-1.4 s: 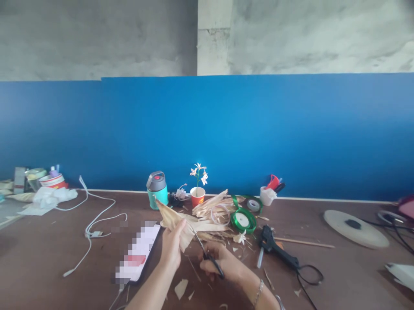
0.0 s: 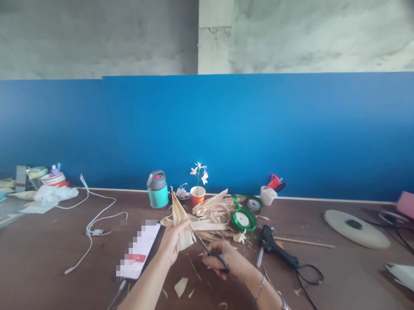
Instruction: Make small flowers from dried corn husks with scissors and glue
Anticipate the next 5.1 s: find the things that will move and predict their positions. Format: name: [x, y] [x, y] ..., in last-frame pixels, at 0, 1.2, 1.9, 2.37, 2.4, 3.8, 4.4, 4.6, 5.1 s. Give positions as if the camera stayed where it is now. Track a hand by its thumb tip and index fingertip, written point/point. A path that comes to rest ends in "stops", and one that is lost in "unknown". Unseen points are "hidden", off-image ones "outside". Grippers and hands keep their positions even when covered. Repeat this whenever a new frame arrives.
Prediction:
dried corn husk: [182, 221] [177, 222] [176, 224] stops
right hand: [202, 262]/[205, 261] [202, 264]/[205, 260] [199, 256]/[204, 260] stops

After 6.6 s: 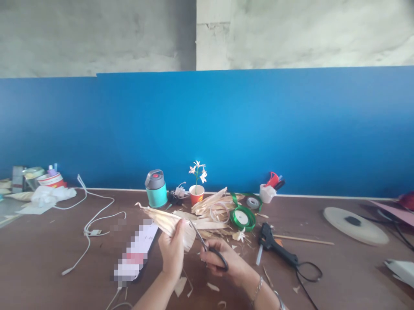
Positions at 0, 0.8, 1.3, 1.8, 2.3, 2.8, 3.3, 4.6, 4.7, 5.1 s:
dried corn husk: [171, 224] [173, 222] [174, 220] [175, 220] [178, 220] [179, 219] [181, 219] [176, 218] stops
black-handled scissors: [206, 247] [207, 248] [208, 249] [209, 250] [211, 251] [212, 252] [214, 253] [211, 255] stops
left hand: [183, 221]/[182, 219] [185, 218]/[184, 218] [187, 217]/[186, 218] [187, 216]/[186, 218] [190, 217]/[188, 218] [192, 219]/[189, 220] [192, 220]/[191, 220] [187, 217]/[186, 219] stops
right hand: [200, 255]/[204, 256] [200, 255]/[205, 256] [199, 257]/[206, 257] [201, 258]/[207, 258] [203, 260]/[207, 261] [207, 263]/[208, 264] stops

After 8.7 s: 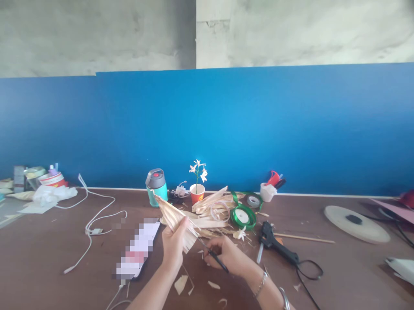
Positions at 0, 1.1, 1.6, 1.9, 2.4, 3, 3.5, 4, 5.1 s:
dried corn husk: [175, 220] [173, 224] [171, 225] [171, 227] [174, 229] [176, 231] [176, 231] [176, 229] [177, 217]
left hand: [188, 218]/[188, 219] [184, 219]/[183, 218] [185, 219]/[183, 220] [184, 220]/[182, 230] [186, 222]/[184, 233] [187, 222]/[186, 227] [187, 222]/[185, 227] [186, 221]/[185, 223] [188, 215]/[186, 216]

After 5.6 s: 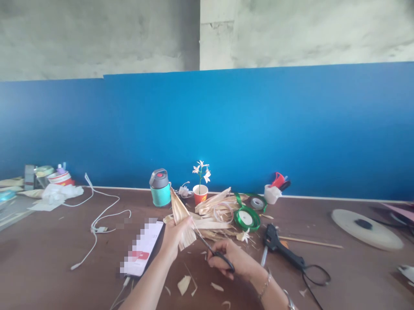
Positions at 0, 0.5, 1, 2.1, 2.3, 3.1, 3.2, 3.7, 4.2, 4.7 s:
black-handled scissors: [213, 252] [213, 253] [214, 242] [207, 252] [208, 250] stops
left hand: [192, 216]/[190, 218] [193, 217]/[190, 219] [193, 220]/[190, 227] [187, 215]/[186, 217] [190, 216]/[188, 219] [191, 215]/[189, 214] stops
right hand: [209, 263]/[210, 264] [209, 262]/[210, 264] [206, 249]/[210, 246] [197, 260]/[201, 259] [198, 257]/[202, 258] [199, 255]/[204, 258] stops

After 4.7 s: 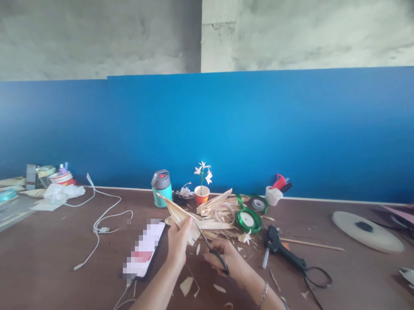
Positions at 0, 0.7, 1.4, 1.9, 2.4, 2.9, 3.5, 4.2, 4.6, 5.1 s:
right hand: [201, 256]/[208, 259] [202, 257]/[208, 258] [206, 259]/[210, 258] [206, 260]/[209, 259] [207, 260]/[211, 260] [212, 262]/[213, 263] [213, 264]/[214, 264] stops

